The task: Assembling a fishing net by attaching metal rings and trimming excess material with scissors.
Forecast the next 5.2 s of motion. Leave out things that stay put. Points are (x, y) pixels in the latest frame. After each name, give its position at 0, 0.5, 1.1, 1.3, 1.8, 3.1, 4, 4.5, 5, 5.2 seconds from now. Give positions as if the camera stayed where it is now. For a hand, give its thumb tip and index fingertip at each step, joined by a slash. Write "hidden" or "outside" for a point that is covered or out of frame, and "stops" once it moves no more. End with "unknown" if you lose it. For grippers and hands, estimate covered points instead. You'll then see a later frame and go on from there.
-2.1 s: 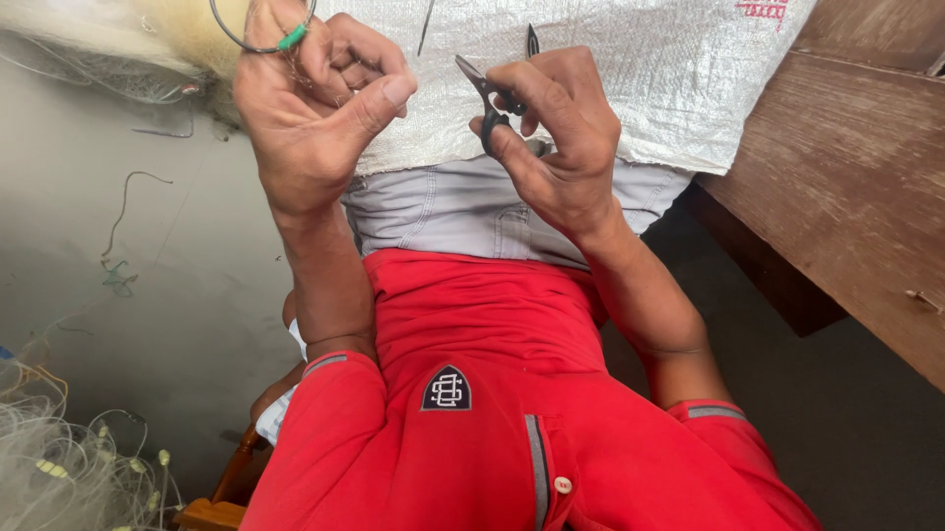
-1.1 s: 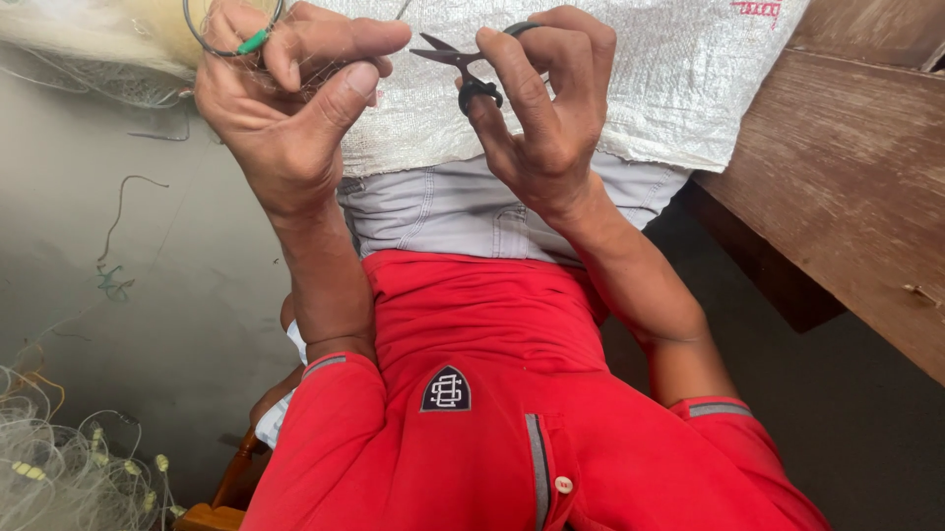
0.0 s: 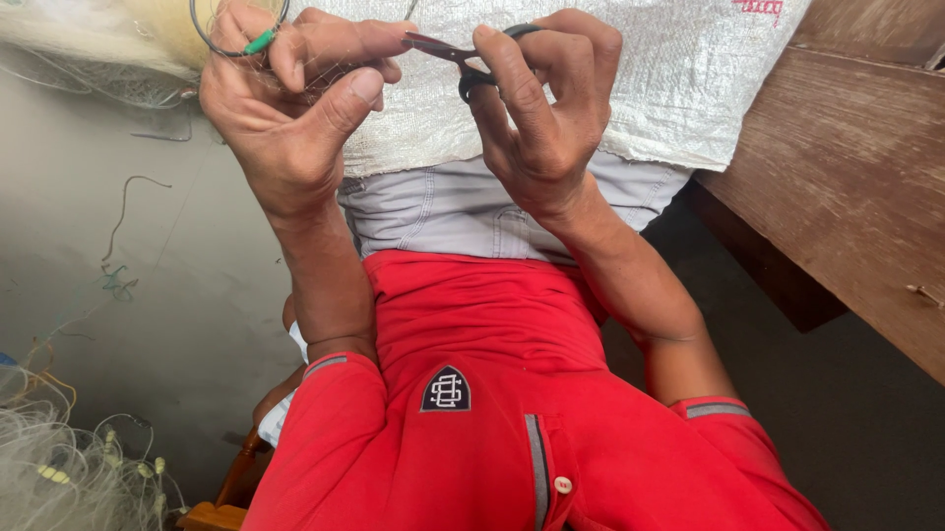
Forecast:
black-handled scissors: (467, 58) (469, 67) (477, 70) (471, 78) (472, 72) (420, 52) (433, 94) (431, 100) (432, 95) (431, 92)
metal ring with green band: (239, 18) (242, 21) (216, 21) (212, 23) (209, 20) (227, 29) (239, 42) stops
metal ring with red mark: (411, 9) (411, 14) (380, 15) (394, 20) (388, 13) hidden hidden hidden hidden hidden
clear nylon fishing net: (322, 75) (321, 81) (298, 58) (296, 48) (292, 35) (307, 62) (325, 74) (322, 82) stops
left hand: (374, 68)/(282, 76) (372, 71)/(284, 84) (358, 53)/(281, 86) (348, 59)/(269, 81) (339, 47)/(270, 80) (351, 70)/(275, 84) (365, 85)/(289, 94) (363, 86)/(294, 103) (364, 84)/(302, 106) (360, 84)/(294, 100)
right hand: (484, 57)/(484, 28) (488, 56)/(482, 39) (489, 68)/(492, 49) (478, 79)/(485, 56) (476, 76)/(485, 53) (419, 79)/(436, 27) (406, 136)/(415, 74) (409, 146)/(411, 77) (405, 136)/(415, 70) (408, 132)/(416, 75)

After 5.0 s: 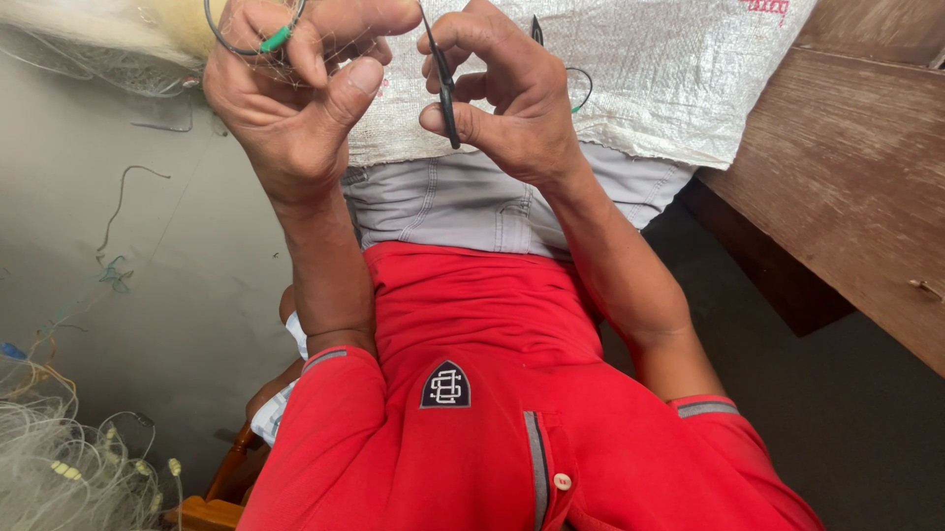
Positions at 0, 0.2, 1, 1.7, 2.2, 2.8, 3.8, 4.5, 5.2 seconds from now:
black-handled scissors: (442, 77) (440, 73) (472, 81) (443, 63) (443, 66) (461, 71) (444, 50) (454, 49) (590, 51)
metal ring with green band: (254, 18) (254, 17) (267, 8) (278, 2) (288, 3) outside (272, 2) (271, 5) outside
metal ring with red mark: hidden hidden hidden (423, 1) (427, 2) (432, 6) outside (426, 8) outside
clear nylon fishing net: (334, 58) (334, 57) (305, 11) (343, 29) (323, 38) (322, 31) (330, 39) (332, 38) (297, 10)
left hand: (375, 60)/(312, 80) (371, 59)/(304, 73) (342, 17)/(294, 20) (391, 36)/(330, 61) (404, 45)/(343, 70) (379, 36)/(324, 59) (385, 43)/(332, 57) (383, 55)/(326, 66) (341, 31)/(280, 35)
right hand: (413, 117)/(426, 50) (416, 113)/(426, 56) (448, 122)/(457, 60) (441, 96)/(447, 43) (440, 91)/(449, 44) (448, 97)/(459, 52) (460, 69)/(464, 21) (489, 42)/(476, 18) (579, 72)/(595, 34)

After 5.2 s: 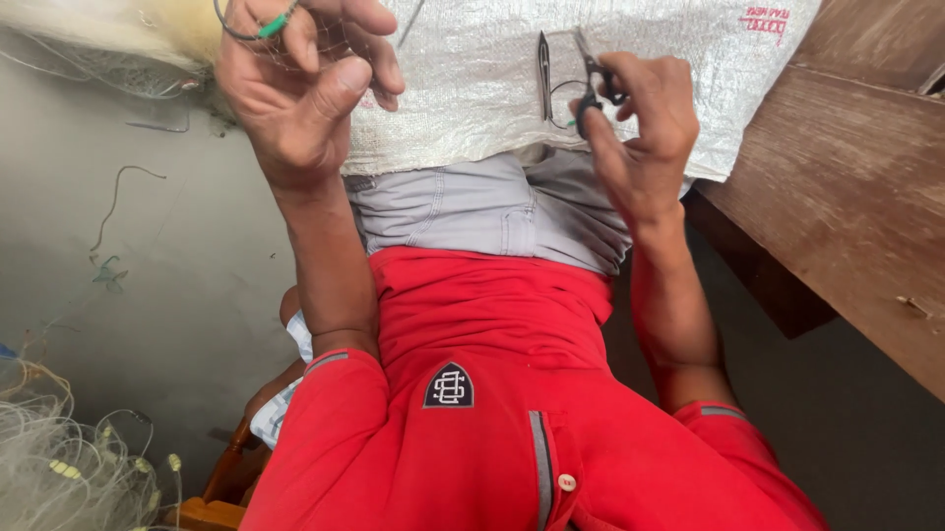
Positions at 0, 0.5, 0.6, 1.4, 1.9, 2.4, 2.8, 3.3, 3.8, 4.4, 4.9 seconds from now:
black-handled scissors: (594, 77) (669, 78) (668, 75) (651, 64) (651, 56) (636, 46) stops
metal ring with green band: (255, 10) outside outside outside outside outside outside outside outside outside outside
metal ring with red mark: (411, 21) outside outside outside outside outside outside outside outside stops
clear nylon fishing net: (319, 44) outside outside outside outside outside outside outside outside outside outside
left hand: (361, 64)/(302, 67) (346, 20)/(305, 8) (339, 10)/outside outside outside outside outside outside outside outside outside
right hand: (583, 95)/(599, 61) (664, 97)/(687, 82) (656, 98)/(684, 87) (646, 90)/(665, 89) (653, 72)/(674, 70) (639, 74)/(655, 68) (535, 24)/(525, 17) outside outside outside outside

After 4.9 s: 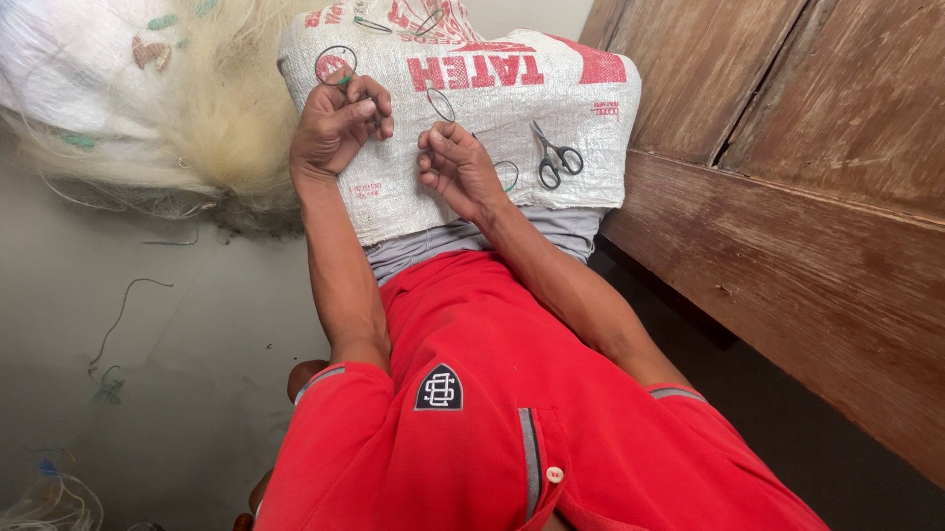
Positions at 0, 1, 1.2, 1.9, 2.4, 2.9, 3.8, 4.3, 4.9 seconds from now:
metal ring with green band: (335, 65) (283, 63) (280, 72) (344, 84) (321, 90) (313, 103) (372, 119) (337, 111) (357, 114)
metal ring with red mark: (440, 105) (414, 110) (411, 112) (416, 126) (419, 122) (415, 136) (470, 144) (434, 129) (390, 116)
clear nylon fishing net: (363, 103) (319, 93) (315, 98) (338, 119) (342, 126) (334, 143) (397, 156) (365, 138) (383, 147)
left hand: (375, 105)/(351, 101) (325, 93)/(301, 99) (321, 101)/(295, 103) (340, 120)/(344, 105) (351, 127)/(345, 122) (340, 142)/(344, 134) (406, 158)/(402, 147) (373, 137)/(372, 131) (392, 146)/(390, 139)
right hand: (429, 137)/(435, 134) (401, 144)/(406, 143) (403, 147)/(406, 147) (406, 159)/(407, 157) (414, 155)/(418, 154) (408, 173)/(411, 175) (464, 175)/(467, 174) (434, 163)/(434, 159) (508, 147)/(507, 148)

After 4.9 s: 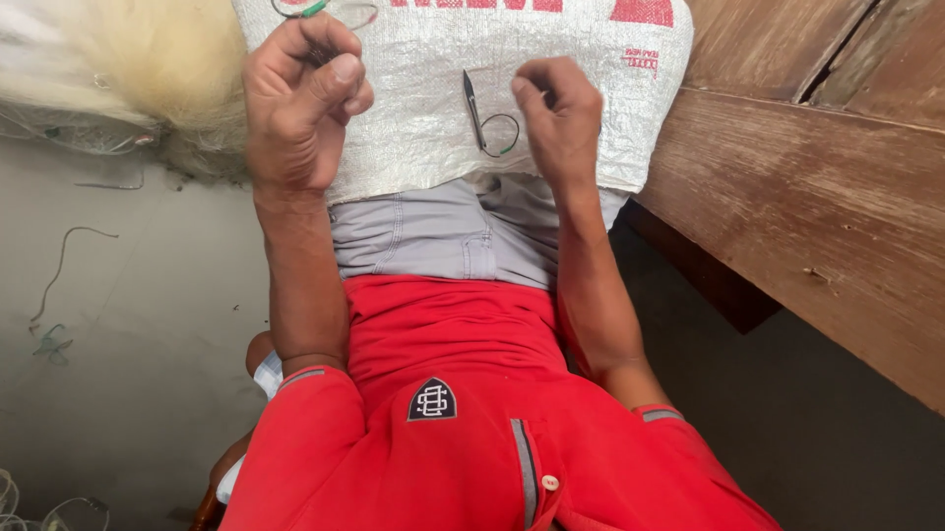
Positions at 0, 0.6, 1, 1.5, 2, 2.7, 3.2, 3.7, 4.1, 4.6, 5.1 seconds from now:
metal ring with green band: (300, 4) (297, 16) (320, 12) (315, 7) (312, 9) (306, 5) (289, 12) hidden hidden hidden hidden
metal ring with red mark: (351, 13) (363, 35) (378, 38) (378, 28) (390, 31) (372, 29) (378, 32) (376, 38) (358, 40) (362, 36) (368, 37)
black netting needle: (474, 109) (482, 76) (350, 105) (406, 75) (416, 63) (410, 45) (417, 70) (487, 137) (584, 202) (639, 224) (670, 227)
clear nylon fishing net: (341, 62) (332, 70) (332, 73) (331, 70) (344, 81) (337, 71) (319, 63) (307, 54) (303, 53) (313, 53) (319, 55)
left hand: (354, 60)/(352, 51) (351, 73)/(353, 59) (345, 68)/(368, 65) (312, 59)/(365, 69) (372, 85)/(371, 67) (360, 74)/(356, 61) (344, 63)/(341, 67) (326, 61)/(325, 64) (319, 59)/(319, 65) (327, 60)/(331, 60) (334, 63)/(337, 62)
right hand: (517, 83)/(516, 84) (490, 80)/(491, 93) (361, 121)/(354, 98) (407, 84)/(413, 77) (416, 77)/(423, 75) (405, 66)/(413, 76) (412, 96)/(396, 71) (475, 154)/(461, 124) (573, 217)/(569, 208) (627, 236)/(627, 229) (656, 240)/(657, 233)

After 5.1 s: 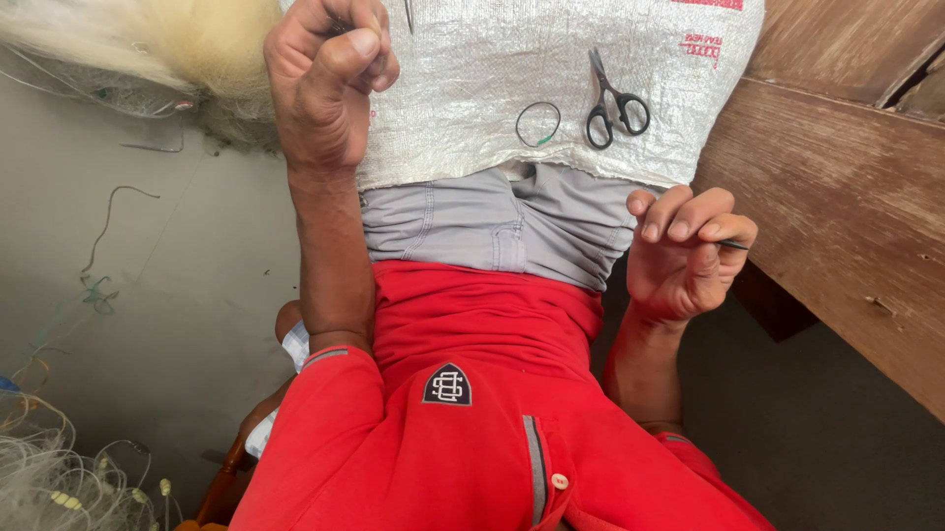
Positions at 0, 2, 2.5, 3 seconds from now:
metal ring with red mark: (409, 13) hidden (416, 40) (412, 49)
clear nylon fishing net: (356, 32) (374, 55) (363, 49) (353, 58)
left hand: (372, 41)/(375, 41) (405, 57)/(398, 50) (382, 59)/(382, 63) (372, 72)/(373, 76)
right hand: (704, 250)/(707, 242) (410, 31)/(429, 63) unknown

